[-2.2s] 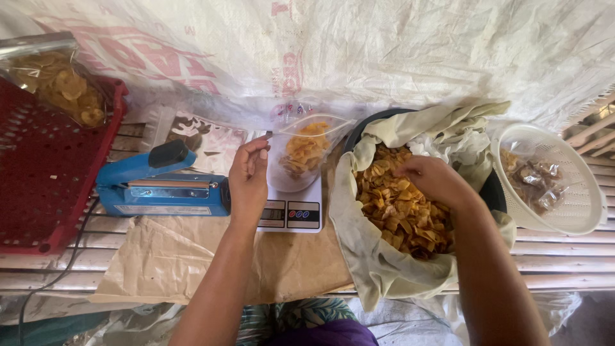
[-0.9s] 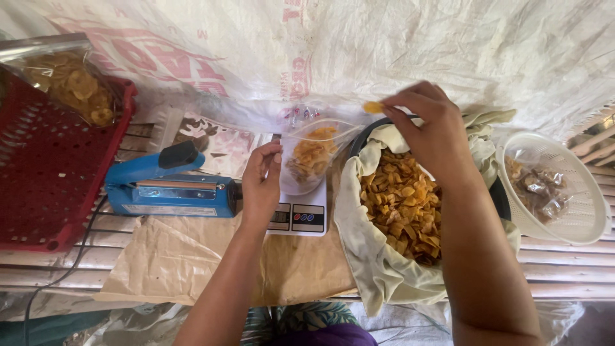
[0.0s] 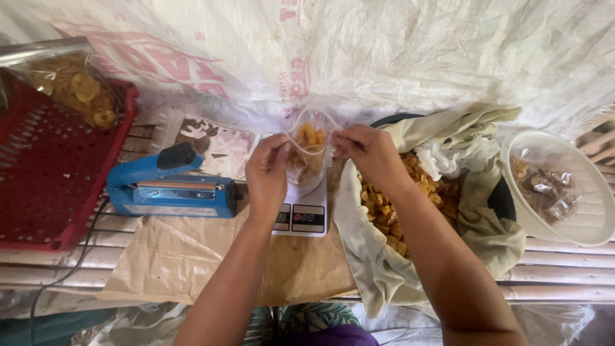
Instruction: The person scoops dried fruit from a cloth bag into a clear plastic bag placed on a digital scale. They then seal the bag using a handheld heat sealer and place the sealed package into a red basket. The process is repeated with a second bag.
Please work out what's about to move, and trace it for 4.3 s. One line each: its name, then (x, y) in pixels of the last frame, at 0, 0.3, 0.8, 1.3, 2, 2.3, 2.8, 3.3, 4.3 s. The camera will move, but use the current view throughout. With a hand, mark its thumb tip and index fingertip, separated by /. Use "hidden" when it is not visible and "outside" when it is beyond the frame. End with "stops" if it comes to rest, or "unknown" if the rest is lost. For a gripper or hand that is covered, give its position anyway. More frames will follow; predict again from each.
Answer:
yellow dried fruit chip: hidden hidden hidden hidden hidden hidden (415, 195) (330, 108) hidden
right hand: (339, 141)/(333, 133) (344, 136)/(339, 127) (389, 166)/(387, 157) (392, 203)/(400, 171) (395, 190)/(396, 183) (417, 188)/(416, 181) (415, 195)/(413, 194) (338, 106)/(336, 98) (424, 195)/(421, 190)

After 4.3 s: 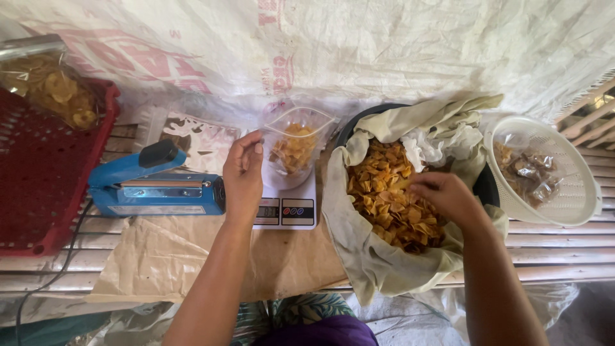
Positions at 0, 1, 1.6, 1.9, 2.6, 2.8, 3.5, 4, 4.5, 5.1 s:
yellow dried fruit chip: hidden hidden hidden hidden hidden hidden (318, 102) (288, 130) (288, 130) hidden
right hand: (410, 188)/(407, 183) (393, 241)/(415, 203) (394, 243)/(410, 207) (389, 209)/(393, 190) (386, 192)/(388, 177) (378, 190)/(381, 174) (324, 109)/(309, 91) (416, 189)/(416, 182) (414, 177)/(417, 174) (320, 119)/(320, 113)

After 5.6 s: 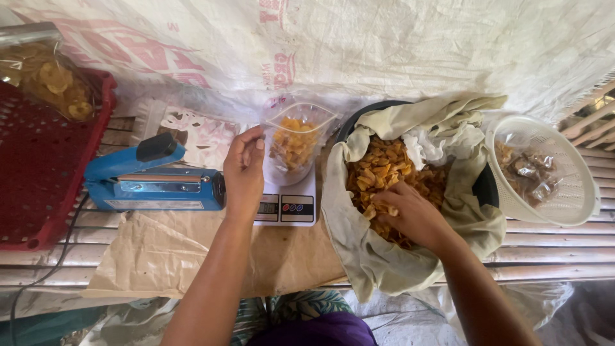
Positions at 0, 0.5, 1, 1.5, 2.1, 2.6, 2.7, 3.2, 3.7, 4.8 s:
right hand: (381, 213)/(378, 198) (398, 172)/(395, 165) (331, 107)/(325, 101) (379, 207)/(378, 203) (324, 103)/(319, 94) (397, 198)/(401, 183) (391, 208)/(391, 191) (410, 188)/(414, 178) (391, 169)/(388, 161) (314, 105)/(309, 95)

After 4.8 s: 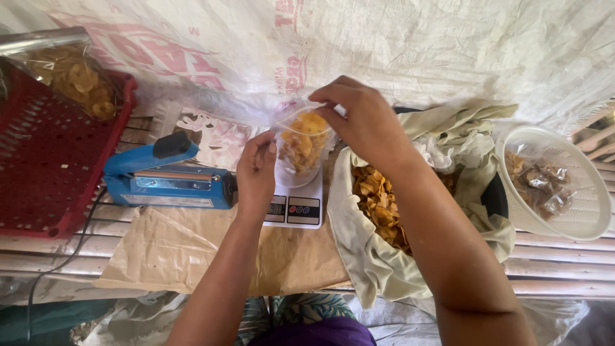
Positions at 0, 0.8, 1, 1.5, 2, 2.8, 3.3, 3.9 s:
yellow dried fruit chip: hidden hidden hidden hidden hidden (404, 206) (306, 110) hidden
right hand: (321, 109)/(316, 100) (335, 128)/(331, 123) (352, 138)/(352, 125) (395, 247)/(418, 217) (388, 210)/(401, 183) (408, 205)/(406, 206) (327, 96)/(321, 87) (388, 186)/(382, 174)

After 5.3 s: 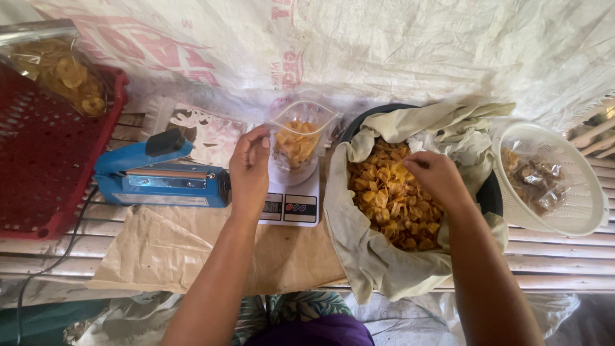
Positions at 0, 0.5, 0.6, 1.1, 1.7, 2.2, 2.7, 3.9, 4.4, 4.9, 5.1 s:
yellow dried fruit chip: (401, 168) (326, 95) (302, 117) (302, 117) (302, 117) hidden hidden hidden hidden hidden hidden
yellow dried fruit chip: hidden hidden hidden hidden (393, 176) (324, 106) hidden hidden hidden hidden hidden
right hand: (404, 164)/(404, 160) (339, 89)/(332, 78) (346, 102)/(340, 92) (386, 199)/(389, 195) (394, 176)/(399, 174) (349, 92)/(354, 85) (390, 217)/(393, 217) (365, 125)/(367, 124) (350, 131)/(350, 112) (335, 135)/(332, 126) (332, 137)/(329, 130)

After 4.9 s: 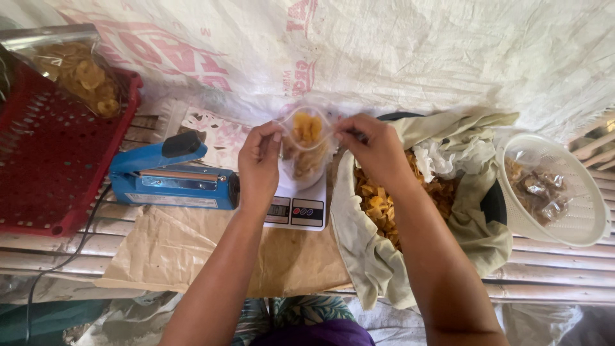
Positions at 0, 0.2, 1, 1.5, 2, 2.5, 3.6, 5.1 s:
clear zip bag of dried fruit chips: (307, 144) (304, 146) (304, 147) (303, 150) (303, 152) (304, 157) (309, 155) (314, 151)
left hand: (279, 136)/(281, 128) (276, 136)/(278, 130) (312, 149)/(294, 99) (309, 136)/(313, 113) (310, 132)/(307, 124) (316, 131)/(314, 128) (312, 136)/(310, 131) (307, 133)/(312, 126)
right hand: (341, 137)/(339, 128) (339, 139)/(336, 131) (333, 132)/(332, 128) (329, 134)/(327, 124) (330, 131)/(327, 125) (328, 134)/(325, 128) (334, 135)/(337, 134) (326, 136)/(325, 130)

